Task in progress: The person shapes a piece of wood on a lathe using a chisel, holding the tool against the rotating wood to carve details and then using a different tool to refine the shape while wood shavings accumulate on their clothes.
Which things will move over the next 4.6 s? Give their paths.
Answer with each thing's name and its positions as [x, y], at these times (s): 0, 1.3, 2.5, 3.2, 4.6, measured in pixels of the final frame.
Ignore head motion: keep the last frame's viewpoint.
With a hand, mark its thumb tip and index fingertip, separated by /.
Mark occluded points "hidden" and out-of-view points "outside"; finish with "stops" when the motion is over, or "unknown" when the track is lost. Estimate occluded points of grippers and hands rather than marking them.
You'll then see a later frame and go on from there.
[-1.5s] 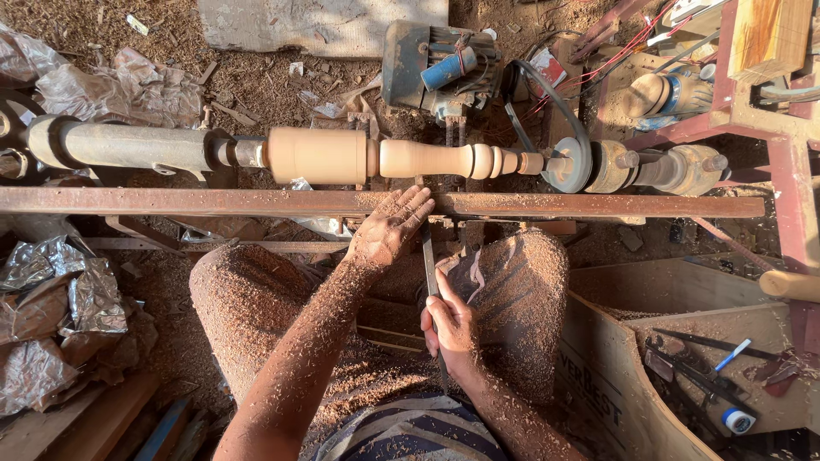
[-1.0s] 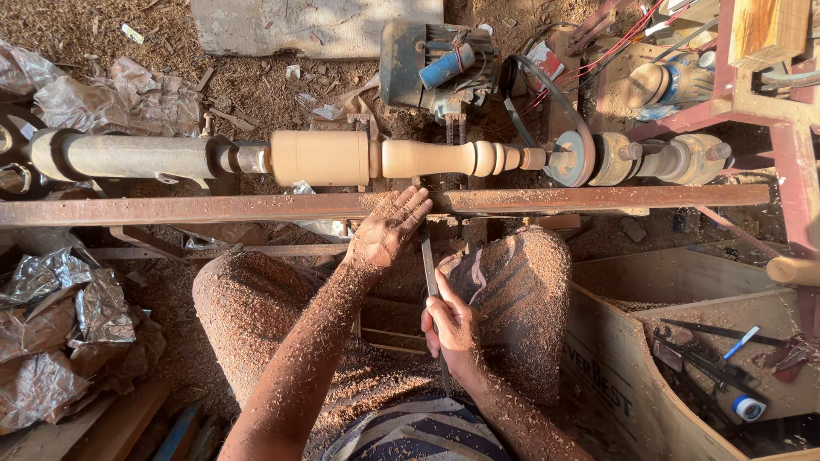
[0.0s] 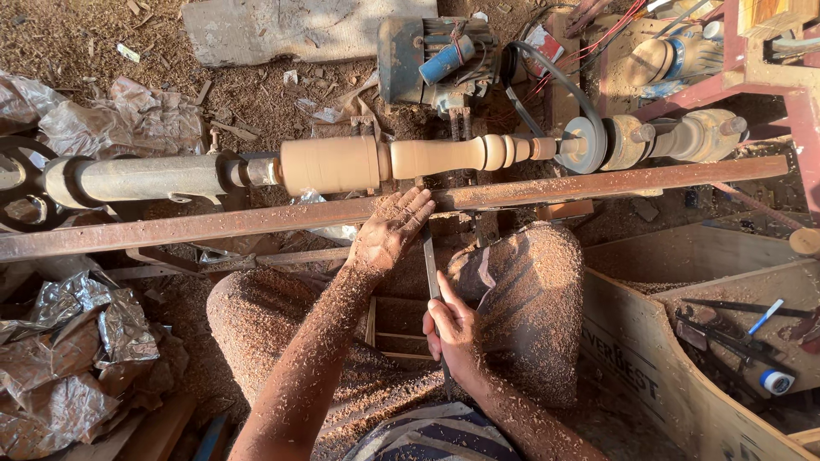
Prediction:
flat all-metal chisel: [433, 279] [408, 281] [397, 282] [415, 275] [436, 275]
left hand: [410, 233]/[432, 198] [386, 232]/[411, 199] [375, 228]/[403, 197] [393, 229]/[413, 196] [409, 231]/[426, 195]
right hand: [433, 307]/[439, 274] [406, 309]/[415, 275] [395, 308]/[405, 276] [417, 305]/[424, 272] [439, 300]/[440, 265]

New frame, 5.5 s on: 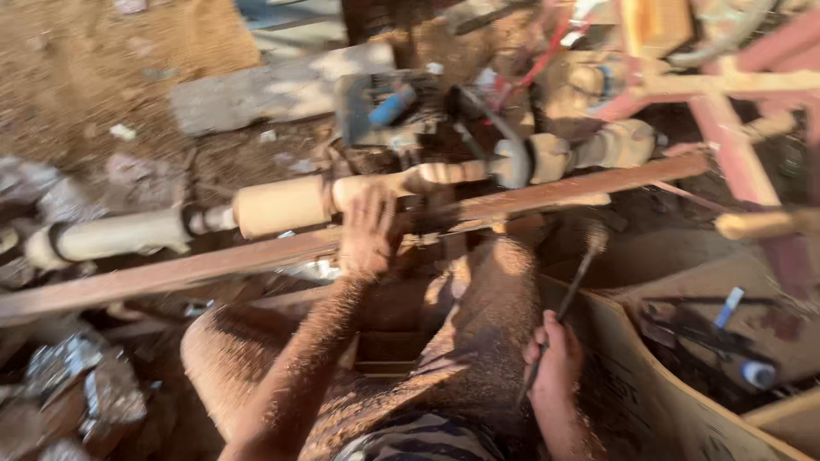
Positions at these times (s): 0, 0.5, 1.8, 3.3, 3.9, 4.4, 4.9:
flat all-metal chisel: [564, 311] [588, 247] hidden hidden hidden hidden hidden
wide chisel with wooden handle and metal ferrule: hidden hidden [534, 316] [384, 299] [387, 298] [390, 297] [398, 295]
left hand: [386, 264]/[381, 237] [262, 292]/[238, 241] [433, 313]/[448, 279] [359, 276]/[382, 249] [359, 277]/[386, 250] [367, 274]/[388, 248] [373, 267]/[394, 245]
right hand: [549, 314]/[544, 314] [588, 242]/[585, 243] [520, 352]/[505, 342] [386, 338]/[401, 301] [389, 334]/[402, 299] [395, 332]/[407, 297] [404, 331]/[416, 294]

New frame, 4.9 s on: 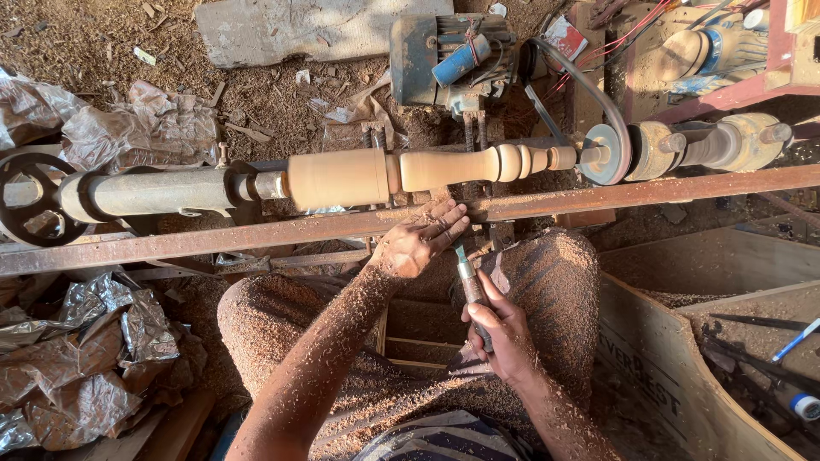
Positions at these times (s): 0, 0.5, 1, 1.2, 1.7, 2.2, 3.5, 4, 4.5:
wide chisel with wooden handle and metal ferrule: [465, 270] [471, 269] [474, 266] [476, 265] [478, 265] [478, 266] [451, 272] [441, 274] [433, 277]
left hand: [437, 237]/[465, 216] [433, 241]/[466, 218] [443, 237]/[475, 214] [443, 239]/[474, 213] [446, 240]/[477, 216] [450, 243]/[480, 214] [417, 236]/[456, 222] [417, 243]/[448, 223] [413, 248]/[441, 225]
right hand: [473, 310]/[481, 270] [481, 309]/[485, 268] [485, 306]/[488, 266] [485, 307]/[489, 266] [487, 307]/[491, 265] [488, 309]/[493, 267] [452, 315]/[467, 273] [441, 316]/[456, 275] [430, 319]/[447, 276]

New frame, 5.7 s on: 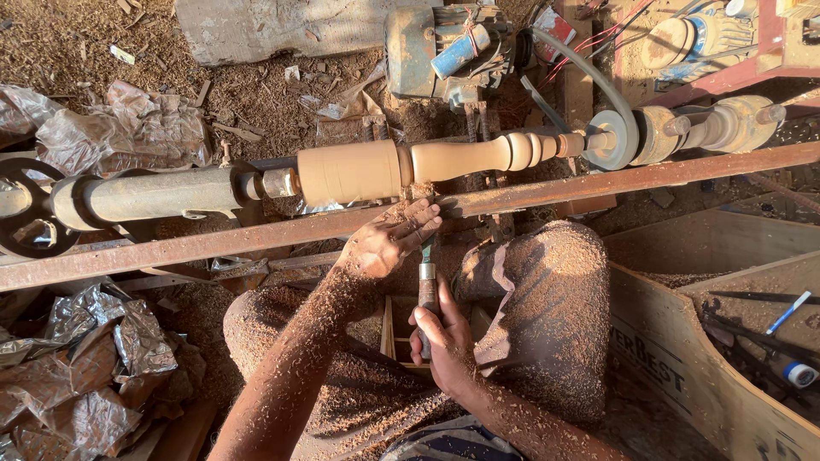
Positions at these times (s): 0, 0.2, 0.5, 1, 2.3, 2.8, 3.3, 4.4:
wide chisel with wooden handle and metal ferrule: [427, 270] [421, 270] [410, 266] [393, 263] [371, 257] [377, 256] [385, 256] [413, 258]
left hand: [410, 245]/[438, 220] [404, 244]/[433, 221] [400, 242]/[425, 217] [393, 258]/[419, 217] [387, 252]/[405, 215] [383, 249]/[405, 212] [383, 242]/[410, 208] [407, 237]/[423, 209]
right hand: [421, 312]/[440, 272] [409, 312]/[431, 275] [394, 306]/[412, 267] [364, 301]/[373, 280] [340, 288]/[352, 269] [348, 289]/[356, 274] [359, 293]/[366, 273] [404, 299]/[427, 259]

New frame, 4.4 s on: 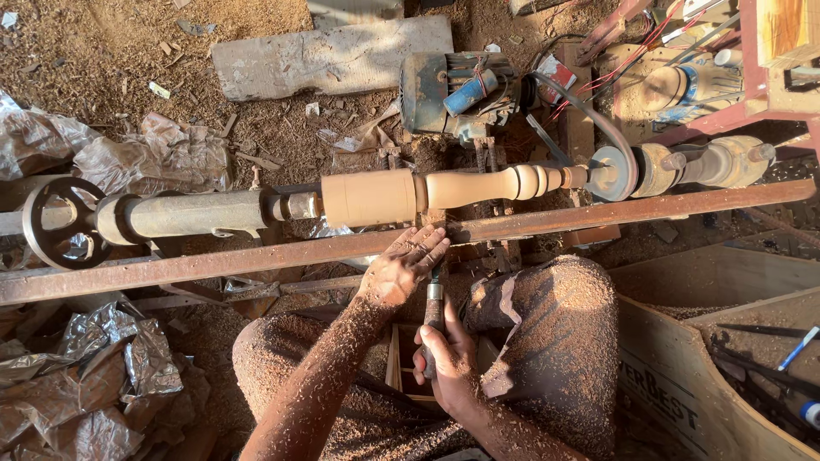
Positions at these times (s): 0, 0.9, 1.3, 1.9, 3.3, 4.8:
wide chisel with wooden handle and metal ferrule: [434, 291] [465, 292] [473, 293] [479, 290] [498, 277] [505, 281]
left hand: [428, 270]/[446, 243] [448, 273]/[466, 237] [456, 275]/[473, 238] [460, 273]/[477, 235] [481, 265]/[492, 226] [489, 260]/[500, 224]
right hand: [425, 330]/[447, 291] [466, 333]/[473, 290] [476, 333]/[480, 291] [483, 329]/[486, 289] [507, 314]/[503, 276] [516, 312]/[512, 279]

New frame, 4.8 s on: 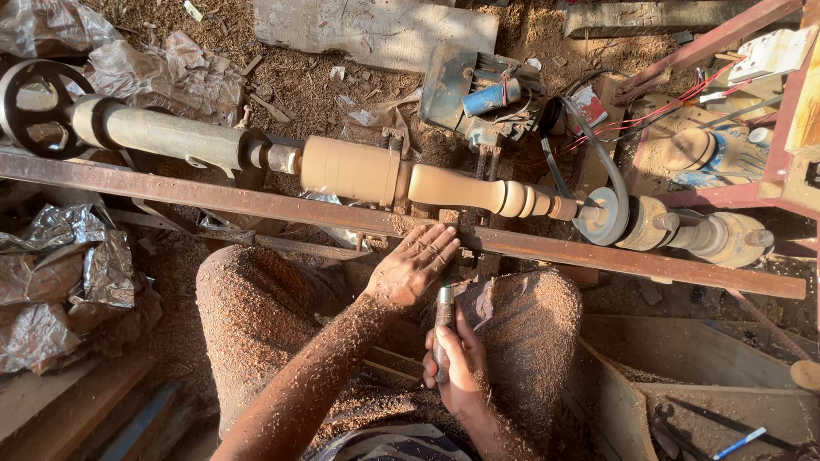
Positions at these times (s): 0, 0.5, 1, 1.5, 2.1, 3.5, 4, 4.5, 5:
wide chisel with wooden handle and metal ferrule: [446, 295] [417, 290] [415, 293] [418, 292] [409, 292] [424, 293] [421, 291] [427, 293] [432, 293]
left hand: [438, 269]/[458, 235] [406, 263]/[428, 233] [410, 263]/[429, 235] [406, 266]/[429, 235] [398, 265]/[423, 233] [410, 266]/[437, 234] [405, 265]/[433, 232] [415, 265]/[439, 235] [418, 264]/[445, 234]
right hand: [444, 330]/[456, 294] [410, 327]/[428, 293] [408, 329]/[425, 293] [409, 330]/[426, 293] [400, 327]/[420, 293] [417, 331]/[435, 296] [414, 329]/[428, 294] [421, 332]/[437, 294] [428, 331]/[442, 294]

